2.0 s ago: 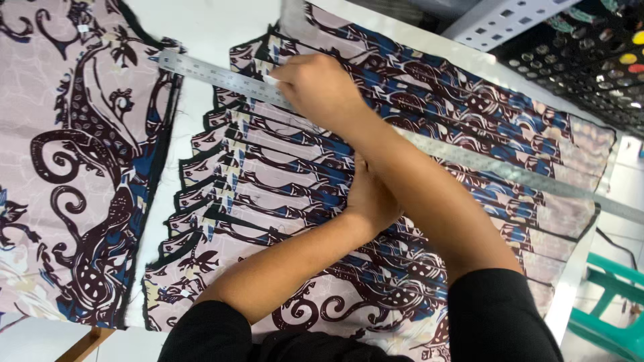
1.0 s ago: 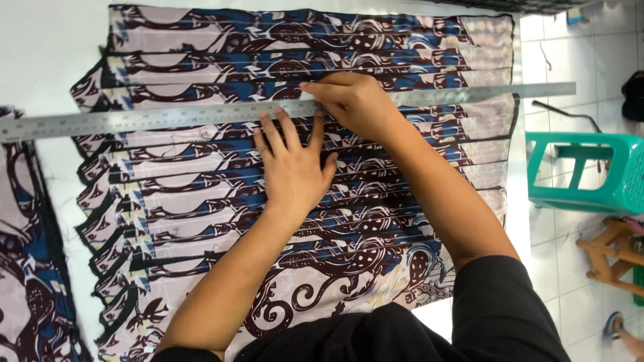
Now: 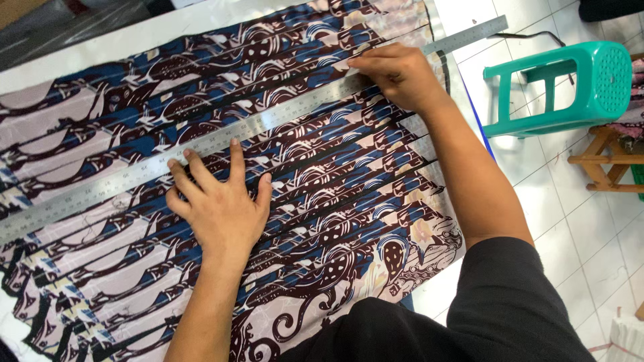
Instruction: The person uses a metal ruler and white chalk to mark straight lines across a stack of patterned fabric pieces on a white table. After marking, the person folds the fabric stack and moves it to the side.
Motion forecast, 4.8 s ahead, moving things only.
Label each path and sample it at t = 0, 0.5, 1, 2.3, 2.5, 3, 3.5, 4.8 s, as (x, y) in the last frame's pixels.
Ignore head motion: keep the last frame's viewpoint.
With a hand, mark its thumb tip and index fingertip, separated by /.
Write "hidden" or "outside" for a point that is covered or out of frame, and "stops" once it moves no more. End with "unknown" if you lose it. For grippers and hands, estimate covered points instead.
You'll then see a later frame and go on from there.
long metal ruler: (226, 136) (232, 137) (229, 136) (221, 128) (222, 130) (225, 131) (220, 130) (211, 124)
white tailor's chalk: (343, 65) (427, 44) (468, 43) (311, 111) (310, 113) (310, 114) (310, 111) (323, 108)
left hand: (264, 175)/(234, 141) (265, 177)/(236, 143) (263, 173)/(234, 139) (259, 171)/(226, 136) (258, 172)/(225, 137) (260, 173)/(226, 140) (260, 171)/(224, 136) (263, 165)/(223, 124)
right hand: (368, 71)/(352, 63) (435, 52)/(428, 46) (468, 47)/(473, 40) (314, 113)/(314, 104) (314, 114)/(312, 105) (313, 114)/(311, 104) (314, 114)/(311, 100) (325, 106)/(324, 97)

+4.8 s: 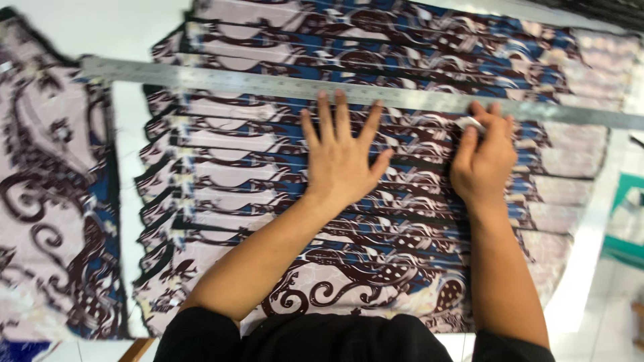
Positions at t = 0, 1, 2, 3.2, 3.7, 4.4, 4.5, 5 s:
long metal ruler: (362, 94) (370, 97) (346, 91) (340, 82) (369, 90) (382, 91) (385, 91) (396, 91)
white tailor's chalk: (469, 124) (546, 85) (370, 80) (379, 62) (385, 79) (533, 86) (567, 92) (628, 83)
left hand: (389, 150)/(377, 98) (391, 146)/(378, 101) (391, 147)/(354, 96) (381, 143)/(372, 91) (384, 143)/(375, 95) (379, 141)/(370, 93) stops
right hand: (472, 124)/(476, 114) (552, 86)/(552, 75) (377, 81)/(371, 72) (395, 64)/(381, 47) (410, 81)/(395, 72) (552, 92)/(538, 86) (583, 98)/(569, 90) (624, 91)/(636, 83)

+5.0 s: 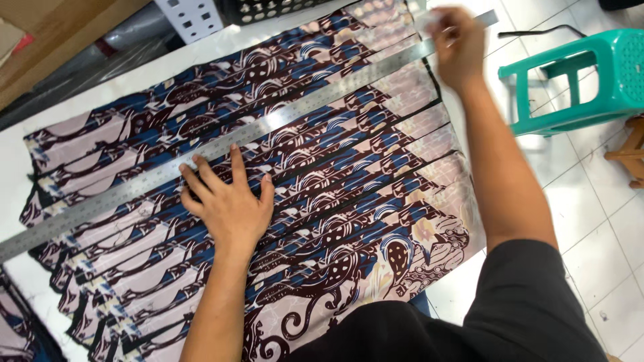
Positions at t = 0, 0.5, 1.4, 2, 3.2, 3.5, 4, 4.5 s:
long metal ruler: (236, 139) (227, 137) (250, 138) (268, 125) (211, 80) (235, 81) hidden hidden
white tailor's chalk: (427, 20) (306, 128) (324, 129) (331, 127) (319, 137) (313, 140) (359, 111) (460, 123)
stack of patterned fabric pieces: (272, 196) (272, 196) (272, 196) (272, 196) (272, 196) (272, 197) (267, 221) (257, 220)
left hand: (264, 177)/(232, 145) (262, 174)/(224, 141) (208, 140)/(204, 109) (223, 115)/(231, 99) (242, 91)/(193, 55) (237, 212)/(192, 180) (238, 231)/(189, 202) (230, 232)/(183, 207)
right hand: (429, 28)/(432, 17) (306, 129)/(305, 121) (326, 131)/(325, 122) (333, 130)/(335, 125) (324, 136)/(323, 130) (312, 139)/(314, 133) (362, 112)/(363, 106) (458, 123)/(462, 108)

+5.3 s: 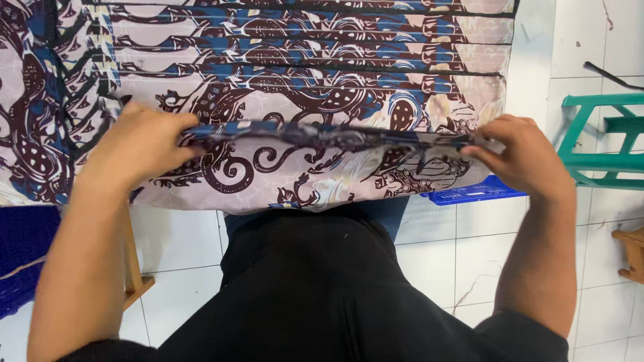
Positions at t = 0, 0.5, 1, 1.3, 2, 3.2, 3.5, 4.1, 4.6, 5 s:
stack of patterned fabric pieces: (302, 96) (301, 95) (300, 93) (302, 91) (303, 68) (327, 62) (334, 67) (289, 65) (298, 42) (309, 44)
left hand: (202, 156)/(197, 136) (162, 107)/(141, 84) (139, 139)/(113, 127) (77, 270)/(77, 254) (162, 76)/(152, 41) (194, 46)/outside (203, 46)/(200, 14) (133, 15)/outside (150, 15)/outside outside
right hand: (464, 157)/(477, 145) (459, 94)/(470, 88) (469, 123)/(478, 112) (584, 207)/(585, 189) (456, 87)/(467, 69) (465, 96)/(477, 57) (476, 100)/(492, 90) (493, 43)/(505, 23) (468, 43)/(479, 18) (522, 20)/outside

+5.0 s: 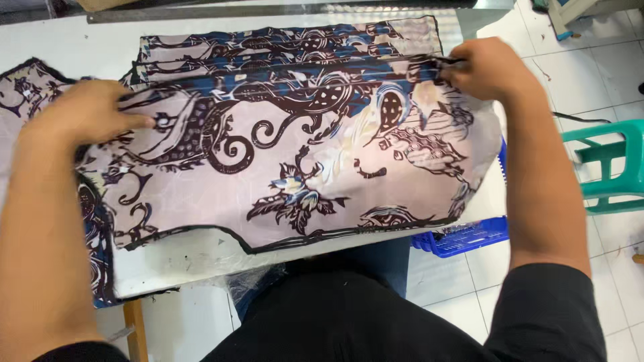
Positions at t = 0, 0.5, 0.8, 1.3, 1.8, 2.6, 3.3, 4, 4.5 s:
stack of patterned fabric pieces: (297, 131) (302, 130) (293, 146) (291, 140) (287, 137) (285, 126) (291, 124) (287, 122) (281, 132)
left hand: (151, 122)/(130, 103) (184, 126)/(176, 100) (173, 164)/(158, 140) (163, 135)/(135, 121) (180, 135)/(171, 108) (181, 100)/(172, 75) (198, 104)/(203, 68) (199, 96)/(203, 83) (190, 133)/(184, 117)
right hand: (449, 78)/(457, 63) (420, 100)/(417, 81) (411, 114)/(409, 99) (415, 81)/(420, 69) (401, 93)/(400, 73) (393, 75)/(392, 51) (377, 85)/(373, 56) (334, 98)/(321, 56) (372, 92)/(373, 75)

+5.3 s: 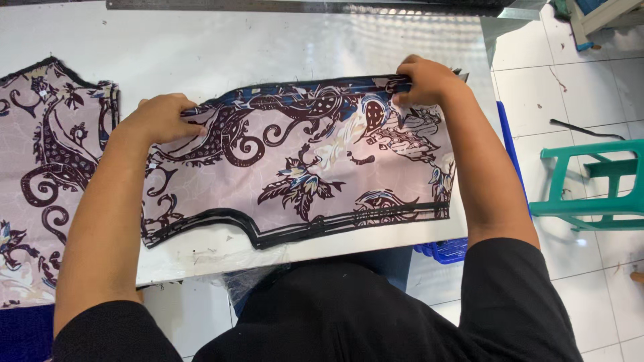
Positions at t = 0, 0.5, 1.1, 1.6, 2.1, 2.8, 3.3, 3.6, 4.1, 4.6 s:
stack of patterned fabric pieces: (302, 156) (297, 161) (287, 113) (296, 127) (276, 138) (261, 155) (362, 131) (337, 119) (322, 152) (317, 147)
left hand: (202, 135)/(194, 115) (183, 129)/(171, 116) (130, 175)/(150, 150) (273, 160)/(249, 123) (327, 183)/(311, 152) (237, 222)/(214, 200) (244, 210)/(241, 193) (240, 200)/(252, 182) (278, 198)/(238, 171) (321, 197)/(299, 161)
right hand: (398, 104)/(400, 79) (410, 120)/(410, 106) (439, 139)/(425, 123) (452, 137)/(455, 116) (265, 193)/(234, 170) (330, 168)/(343, 126) (408, 122)/(391, 74) (315, 185)/(282, 166) (314, 212)/(310, 174) (326, 181)/(338, 142)

